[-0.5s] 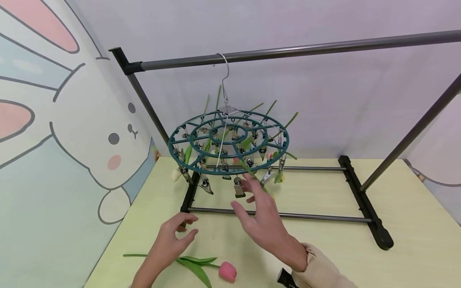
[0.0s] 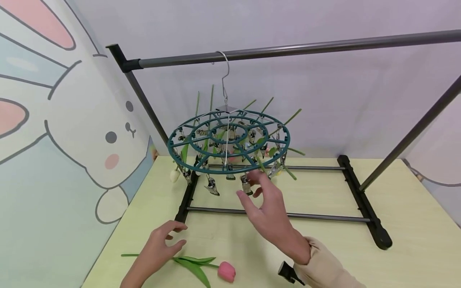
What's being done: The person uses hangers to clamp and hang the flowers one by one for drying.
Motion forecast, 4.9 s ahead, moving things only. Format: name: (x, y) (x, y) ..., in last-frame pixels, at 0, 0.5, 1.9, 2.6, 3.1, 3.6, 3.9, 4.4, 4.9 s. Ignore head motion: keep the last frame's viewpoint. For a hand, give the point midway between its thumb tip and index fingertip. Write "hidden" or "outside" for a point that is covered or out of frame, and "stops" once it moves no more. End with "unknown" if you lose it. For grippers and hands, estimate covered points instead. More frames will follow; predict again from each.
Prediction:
pink tulip: (185, 259) (185, 259) (188, 251) (190, 243) (195, 241) (202, 245) (206, 247) (212, 249) (220, 249)
left hand: (185, 239) (170, 254) (162, 254) (166, 245) (169, 241) (180, 237) (181, 238) (183, 236) (188, 230)
right hand: (241, 186) (250, 181) (262, 177) (264, 177) stops

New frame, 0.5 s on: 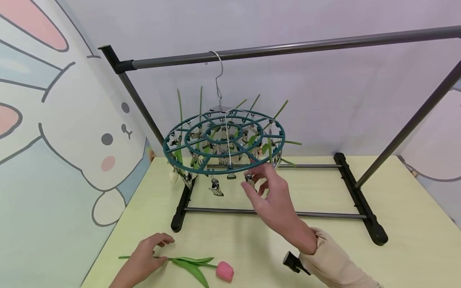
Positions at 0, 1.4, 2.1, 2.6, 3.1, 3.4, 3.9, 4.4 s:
pink tulip: (183, 260) (183, 251) (185, 243) (189, 241) (194, 244) (198, 245) (202, 246) (208, 245)
left hand: (168, 255) (160, 255) (163, 246) (166, 242) (176, 238) (177, 238) (180, 237) (184, 230)
right hand: (246, 180) (257, 176) (259, 176) stops

